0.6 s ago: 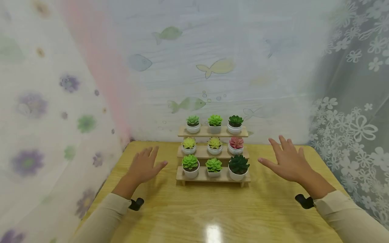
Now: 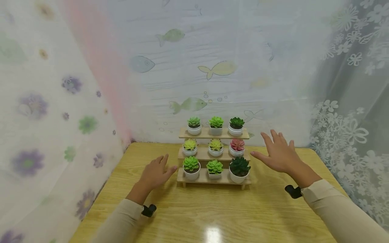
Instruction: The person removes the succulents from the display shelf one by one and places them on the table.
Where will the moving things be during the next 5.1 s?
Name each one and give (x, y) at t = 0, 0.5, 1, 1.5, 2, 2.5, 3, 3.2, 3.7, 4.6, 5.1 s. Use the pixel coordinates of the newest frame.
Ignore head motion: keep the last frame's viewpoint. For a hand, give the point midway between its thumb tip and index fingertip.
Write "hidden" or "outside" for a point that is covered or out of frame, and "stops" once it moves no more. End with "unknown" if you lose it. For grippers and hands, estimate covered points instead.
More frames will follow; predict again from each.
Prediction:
small dark green succulent in round white pot: (236, 126) (236, 126) (236, 126) (236, 126) (236, 125) (236, 126) (239, 129) (237, 131) (233, 142) (211, 172) (195, 188)
left hand: (170, 160) (176, 164) (179, 166) (179, 171) stops
right hand: (254, 142) (247, 135) (240, 129) (236, 129) (233, 130) (235, 129) (239, 132) (237, 134) (233, 145) (209, 175) (194, 190)

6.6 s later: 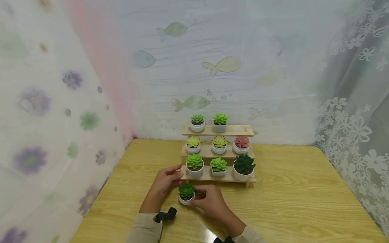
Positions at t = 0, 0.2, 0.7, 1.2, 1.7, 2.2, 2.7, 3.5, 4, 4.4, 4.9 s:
right hand: (187, 196) (186, 196) (185, 196) (185, 195) (188, 192) (185, 195) (186, 192) (198, 155) (207, 134) (212, 125) (215, 119)

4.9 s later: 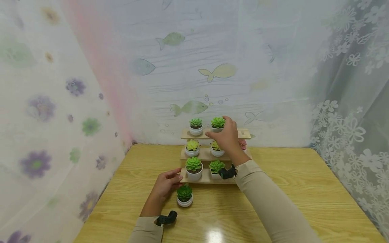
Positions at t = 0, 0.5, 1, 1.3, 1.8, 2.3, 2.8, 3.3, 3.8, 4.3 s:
bright green succulent in square white pot: (218, 126) (218, 125) (218, 126) (219, 125) (221, 125) (217, 127) (217, 143) (215, 162) (211, 172) (206, 179)
right hand: (213, 123) (216, 122) (217, 123) (217, 122) (218, 123) (214, 126) (215, 141) (213, 160) (210, 171) (206, 179)

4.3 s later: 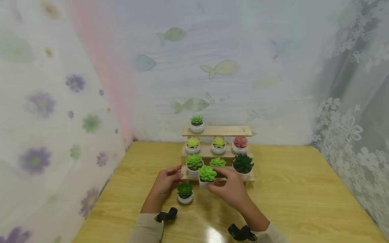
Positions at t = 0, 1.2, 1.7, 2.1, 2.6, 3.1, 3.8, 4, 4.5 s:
bright green succulent in square white pot: (207, 177) (202, 193) stops
right hand: (207, 177) (201, 193) (200, 195) (200, 195) (200, 194) (200, 193) (203, 186) (203, 181) (202, 166)

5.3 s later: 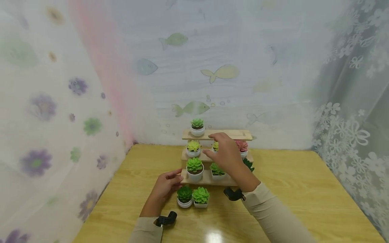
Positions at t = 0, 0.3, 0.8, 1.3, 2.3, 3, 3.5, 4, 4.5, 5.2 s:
pale green succulent in round white pot: (197, 128) (197, 128) (197, 128) (197, 127) (198, 128) (202, 128) (205, 132) (206, 141) (211, 152) (216, 167)
right hand: (204, 144) (202, 136) (202, 129) (197, 129) (196, 131) (200, 132) (203, 135) (204, 143) (210, 154) (215, 170)

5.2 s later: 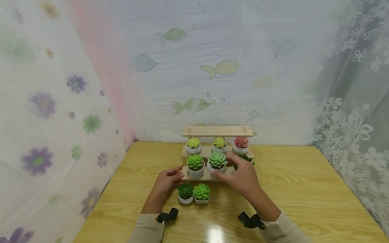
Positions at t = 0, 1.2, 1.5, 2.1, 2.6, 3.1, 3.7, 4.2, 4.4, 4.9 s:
pale green succulent in round white pot: (217, 163) (221, 187) (221, 191) (219, 193) stops
right hand: (216, 166) (220, 192) (221, 194) (220, 196) (220, 197) (219, 198) (218, 194) (220, 190) (221, 189) (220, 185)

